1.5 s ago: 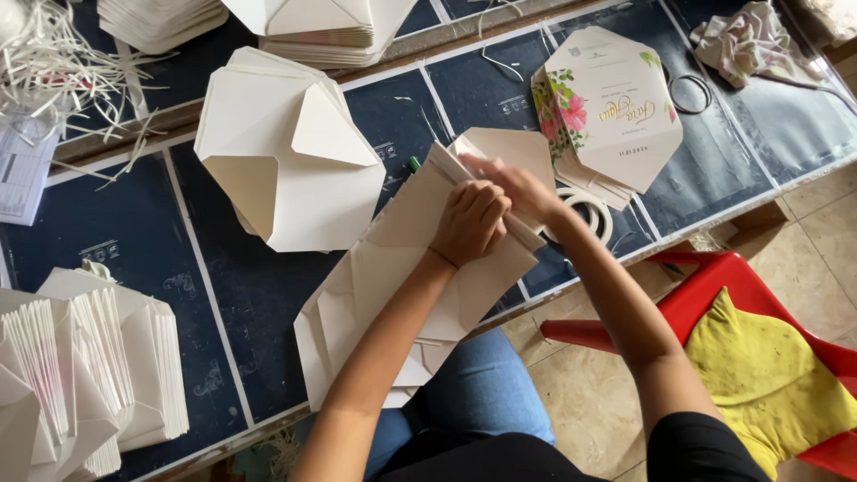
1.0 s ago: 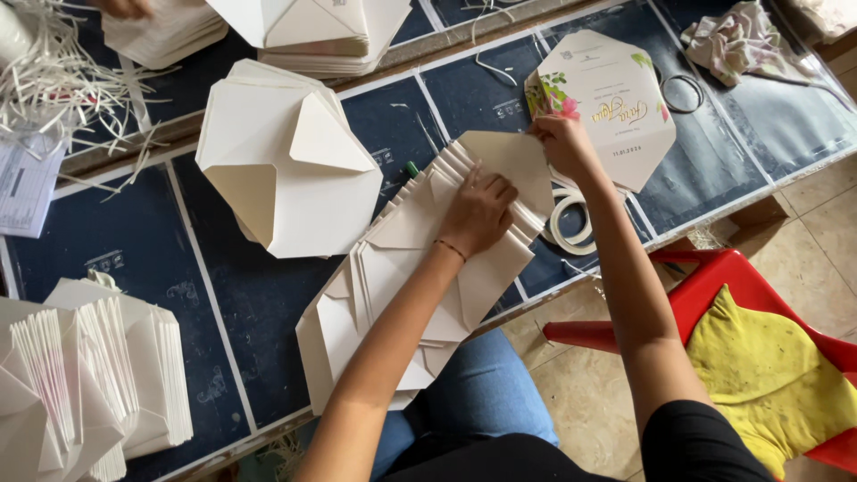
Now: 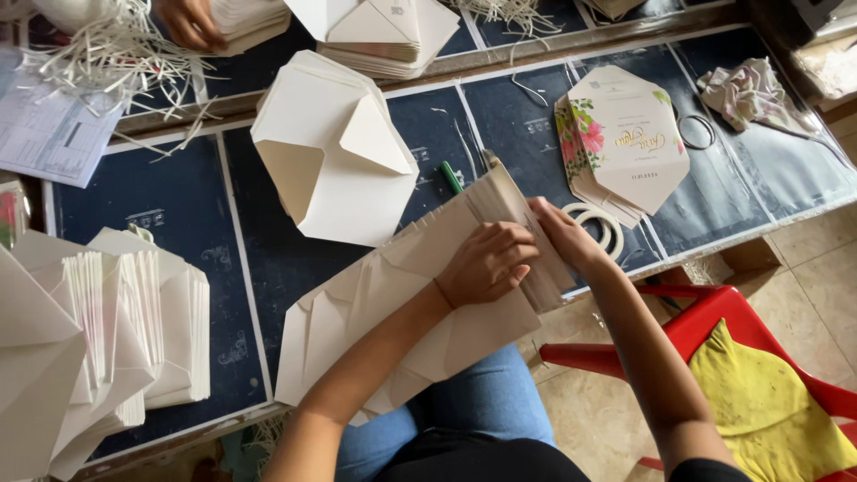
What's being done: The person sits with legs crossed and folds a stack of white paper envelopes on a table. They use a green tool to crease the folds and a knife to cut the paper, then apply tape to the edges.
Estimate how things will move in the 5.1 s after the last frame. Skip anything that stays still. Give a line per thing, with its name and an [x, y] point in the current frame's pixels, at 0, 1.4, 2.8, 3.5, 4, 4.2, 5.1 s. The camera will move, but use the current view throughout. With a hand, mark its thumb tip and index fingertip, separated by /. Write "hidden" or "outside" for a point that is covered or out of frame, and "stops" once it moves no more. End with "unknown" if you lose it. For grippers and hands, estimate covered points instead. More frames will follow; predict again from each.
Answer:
stack of folded white envelopes: [422, 295] [402, 295] [384, 264] [383, 256] [380, 267] [378, 266] outside
left hand: [526, 269]/[536, 257] [325, 349]/[280, 303] [355, 335]/[318, 322] [357, 313]/[297, 260] [329, 311]/[315, 298] [325, 319]/[307, 315] [112, 330]/[32, 308]
right hand: [530, 206]/[520, 212] [427, 330]/[447, 237] [444, 305]/[459, 277] [394, 300]/[391, 253] [417, 278]/[427, 244] [415, 278]/[423, 250] [461, 214]/[473, 213]

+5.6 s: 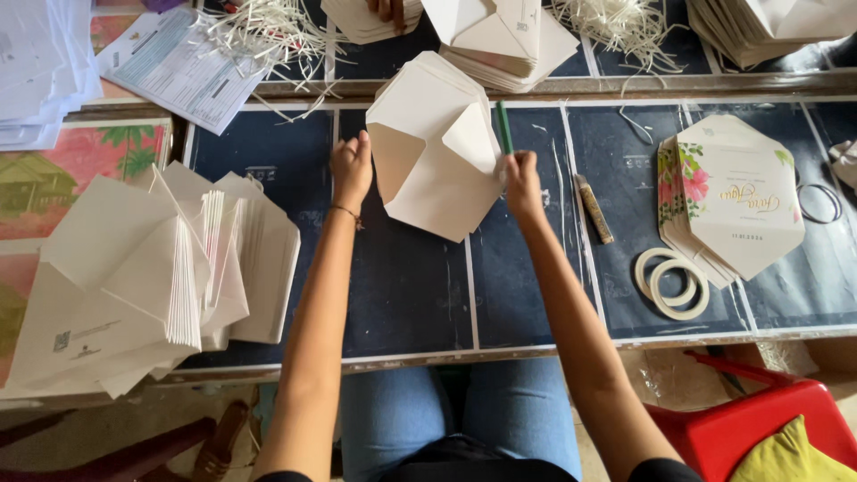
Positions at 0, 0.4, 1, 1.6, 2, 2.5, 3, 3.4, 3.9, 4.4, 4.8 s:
stack of unfolded white envelope blanks: [433, 147] [433, 151] [435, 157] [437, 167] [438, 174] [439, 198] [437, 218] [440, 230] [439, 230] [443, 224] [434, 225]
green creasing tool: [506, 137] [484, 164] [424, 169] [425, 182] [441, 191] [472, 127] [422, 113] [442, 190] [532, 219] [563, 235] [563, 235]
white tape roll: [679, 289] [679, 289] [679, 289] [679, 289] [679, 289] [679, 289] [679, 289] [679, 289] [679, 289] [681, 288] [571, 224]
left hand: [371, 114]/[367, 124] [381, 110]/[379, 117] [447, 100]/[425, 74] [464, 86]/[461, 74] [426, 119]/[421, 122] [468, 222]/[451, 184] [467, 259]/[448, 220] [468, 290]/[450, 253] [470, 295]/[451, 255] [459, 287]/[445, 257] [497, 283]/[490, 258]
right hand: [507, 151]/[509, 153] [493, 190]/[499, 191] [439, 184]/[443, 184] [437, 205]/[445, 196] [461, 208]/[466, 192] [476, 155]/[473, 135] [432, 131]/[427, 118] [463, 224]/[455, 200] [530, 254]/[537, 237] [644, 282]/[667, 284] [560, 271]/[565, 264]

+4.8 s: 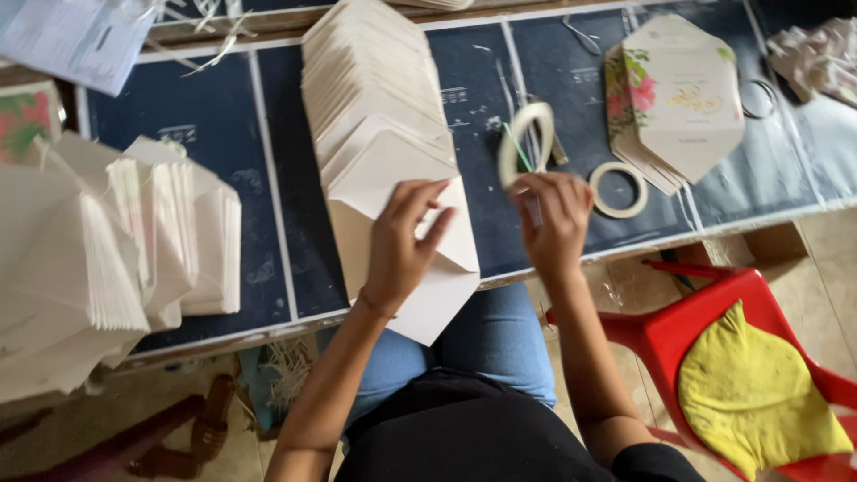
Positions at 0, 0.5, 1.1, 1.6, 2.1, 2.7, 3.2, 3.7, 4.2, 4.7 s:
white tape roll: [526, 145] [464, 195] [449, 213] [433, 194] [432, 192] [391, 140] [390, 139] [418, 96] stops
left hand: [455, 215]/[445, 190] [470, 233]/[460, 221] [404, 207]/[415, 191] [405, 200]/[409, 193] [399, 195]/[400, 196] [327, 164]/[319, 162] [339, 176]/[322, 172] [336, 175]/[322, 170] [349, 165]/[317, 137] [377, 136]/[341, 99]
right hand: [519, 196]/[523, 188] [530, 172]/[424, 150] [411, 279]/[415, 146] [394, 243]/[383, 138] [389, 215]/[378, 142] [337, 164]/[342, 155] [345, 161]/[347, 154] [371, 116]/[379, 114] stops

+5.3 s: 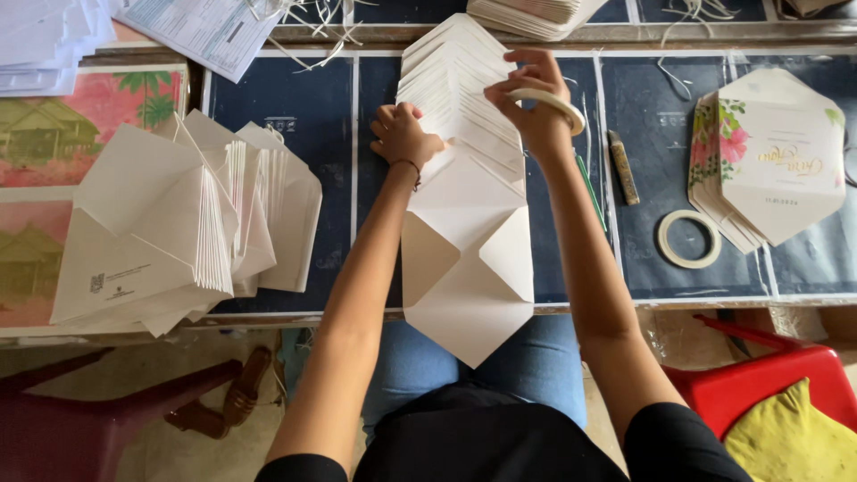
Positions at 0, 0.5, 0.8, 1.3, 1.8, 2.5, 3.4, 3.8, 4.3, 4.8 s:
white tape roll: [546, 110] [563, 185] [577, 205] [577, 258] [704, 212] [678, 227] [689, 224] stops
left hand: [446, 144]/[423, 117] [501, 176]/[493, 176] [510, 211]/[513, 231] [524, 243]/[541, 242] [512, 270]/[496, 231] [502, 251]/[489, 210] [505, 250]/[490, 209] [503, 252]/[489, 210] [502, 237]/[488, 195] [500, 242]/[485, 199]
right hand: [485, 99]/[492, 97] [517, 162]/[510, 158] [620, 172]/[535, 145] [607, 233]/[524, 222] [651, 208]/[663, 223] [664, 220]/[678, 193] [649, 172]/[646, 158] [461, 141]/[471, 141] [469, 135]/[471, 131] [576, 197]/[603, 198]

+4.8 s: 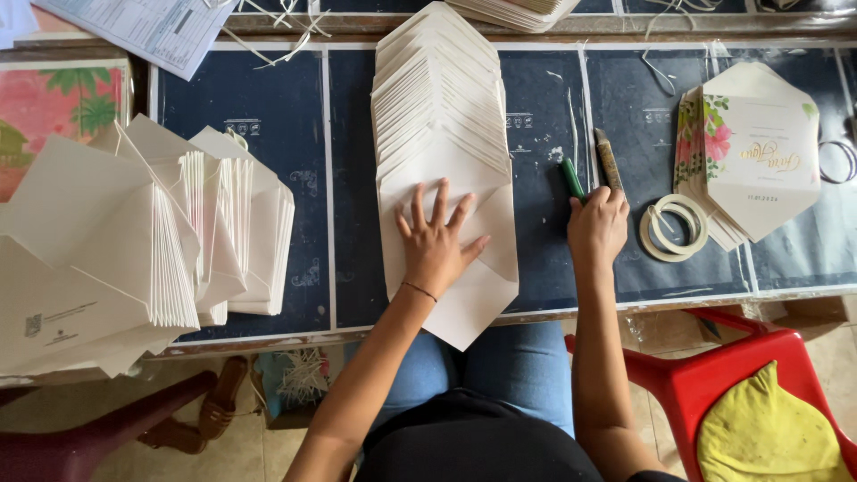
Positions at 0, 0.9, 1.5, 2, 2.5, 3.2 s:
stack of unfolded white envelope blanks: [445, 177] [444, 189] [443, 199] stops
green creasing tool: [574, 185] [495, 119] [414, 140] [431, 195] [437, 74] [426, 58]
left hand: [490, 248]/[472, 203] [488, 272]/[473, 227] [488, 281]/[471, 240] [493, 288]/[472, 250] stops
right hand: [564, 198]/[592, 198] [504, 146]/[502, 123] [422, 152]/[417, 137] [447, 211]/[457, 206] [444, 88]/[459, 88] [430, 75]/[449, 79]

